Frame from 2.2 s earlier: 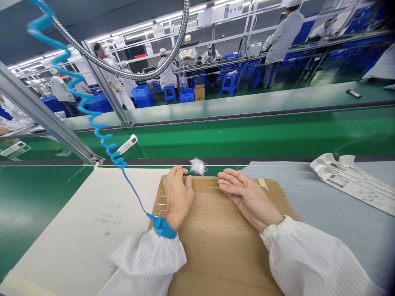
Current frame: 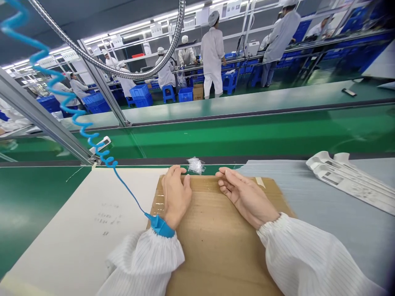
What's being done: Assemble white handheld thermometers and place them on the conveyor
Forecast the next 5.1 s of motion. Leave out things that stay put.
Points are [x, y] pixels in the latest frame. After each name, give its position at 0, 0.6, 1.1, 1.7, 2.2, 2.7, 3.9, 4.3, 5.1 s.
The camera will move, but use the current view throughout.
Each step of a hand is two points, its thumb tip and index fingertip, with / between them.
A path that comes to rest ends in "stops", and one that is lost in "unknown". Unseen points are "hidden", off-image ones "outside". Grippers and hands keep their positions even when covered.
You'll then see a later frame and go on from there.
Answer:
right hand: [224, 169]/[219, 170] [222, 173]/[219, 177] [222, 172]/[222, 178] [220, 177]/[222, 173] [218, 184]/[225, 170] [219, 183]/[225, 170] [218, 183]/[223, 172] [219, 184]/[223, 172] [218, 180]/[223, 173]

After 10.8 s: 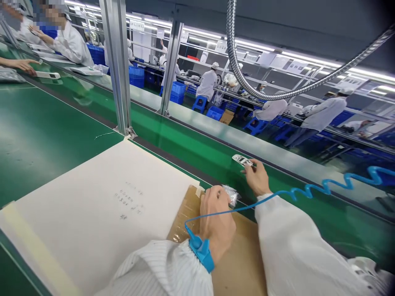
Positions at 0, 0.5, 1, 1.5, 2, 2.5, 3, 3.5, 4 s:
white thermometer body with green circuit board: [243, 161] [272, 234] [247, 202] [223, 185] [247, 197] [300, 221] [299, 227] [337, 250] [327, 265]
white thermometer cover with display window: hidden hidden hidden hidden [393, 292] outside hidden outside [352, 275]
left hand: [222, 207]/[232, 204] [269, 236]/[264, 245] [238, 202]/[239, 201] [218, 182]/[218, 188] [230, 188]/[224, 195] [253, 201]/[237, 201] [265, 217]/[240, 215] [260, 223]/[258, 211] [277, 264]/[262, 235]
right hand: [244, 164]/[246, 160] [296, 225]/[281, 213] [263, 209]/[258, 210] [241, 197]/[240, 202] outside/[375, 288] [360, 268]/[357, 264] [283, 232]/[270, 207] [284, 230]/[268, 207] [296, 228]/[290, 229]

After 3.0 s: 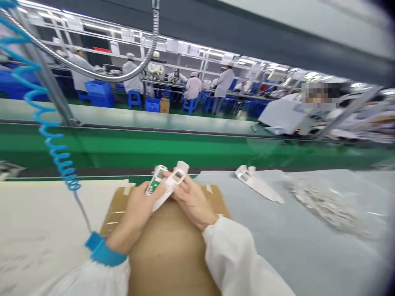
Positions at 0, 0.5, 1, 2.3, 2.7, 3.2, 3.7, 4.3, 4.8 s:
white thermometer body with green circuit board: [156, 182] [176, 184] [189, 194] [163, 191] [165, 195] [120, 149] [14, 151] stops
white thermometer cover with display window: [171, 185] [174, 183] [189, 194] [163, 190] [164, 192] [120, 148] [14, 149] stops
left hand: [169, 182]/[163, 190] [170, 188]/[171, 179] [190, 209]/[183, 194] [165, 184]/[168, 183] [165, 181]/[166, 199] [118, 155]/[117, 147] [128, 165]/[127, 159] [152, 188]/[157, 185] [148, 186]/[152, 185]
right hand: [174, 187]/[173, 171] [181, 183]/[177, 171] [200, 175]/[191, 178] [187, 173]/[174, 176] [185, 177]/[176, 175] [181, 180]/[176, 177] [178, 187]/[177, 178] [177, 186]/[177, 178] [175, 194]/[177, 179]

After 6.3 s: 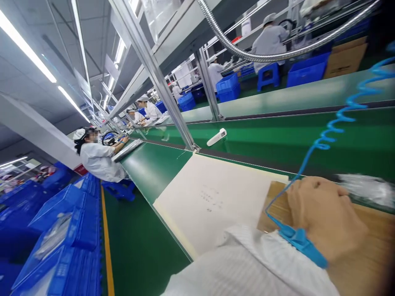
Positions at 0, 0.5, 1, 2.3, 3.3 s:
left hand: [346, 201]/[346, 196] [343, 197]/[345, 196] [347, 199]/[366, 203] [341, 196]/[357, 199] [340, 197]/[360, 202]

